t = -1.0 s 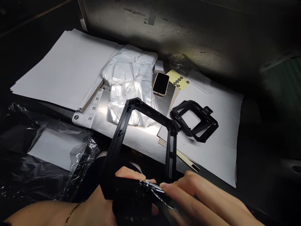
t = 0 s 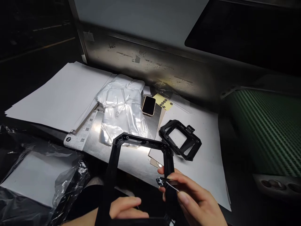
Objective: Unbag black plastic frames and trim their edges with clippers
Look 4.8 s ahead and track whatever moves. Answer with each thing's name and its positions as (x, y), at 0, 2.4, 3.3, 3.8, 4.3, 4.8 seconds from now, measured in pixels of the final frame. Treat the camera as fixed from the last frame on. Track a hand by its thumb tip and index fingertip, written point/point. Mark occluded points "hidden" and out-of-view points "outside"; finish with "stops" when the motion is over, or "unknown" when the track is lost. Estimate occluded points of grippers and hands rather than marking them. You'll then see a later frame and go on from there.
black plastic frame: (139, 182) (110, 169) (102, 179) (83, 185) (84, 189) (78, 203)
metal nail clippers: (167, 185) hidden (168, 158) stops
clear plastic bag: hidden hidden hidden (125, 123) (135, 157) (106, 182)
left hand: outside/(135, 198) (120, 210)/(117, 201) (84, 165)/(91, 164) (66, 174)/(73, 181) (93, 174)/(97, 174) (81, 181)/(78, 184)

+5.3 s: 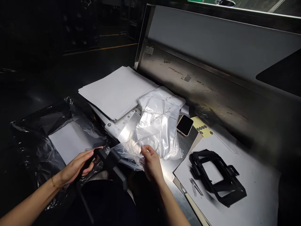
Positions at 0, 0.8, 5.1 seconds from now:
black plastic frame: (103, 182) (110, 188) hidden
clear plastic bag: (126, 157) (117, 157) hidden
left hand: (100, 153)/(104, 150) (119, 165)/(116, 149) unknown
right hand: (140, 146)/(141, 153) (124, 151)/(127, 159) (238, 198)/(231, 197)

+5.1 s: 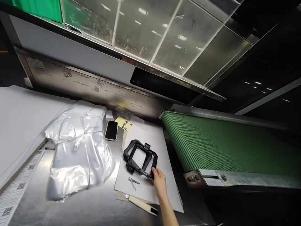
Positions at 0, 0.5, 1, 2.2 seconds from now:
black plastic frame: (141, 159) (148, 225) (123, 204) (96, 200)
right hand: (151, 167)/(149, 169) (149, 198)/(145, 203) (165, 205)/(142, 186) (134, 188)/(138, 180)

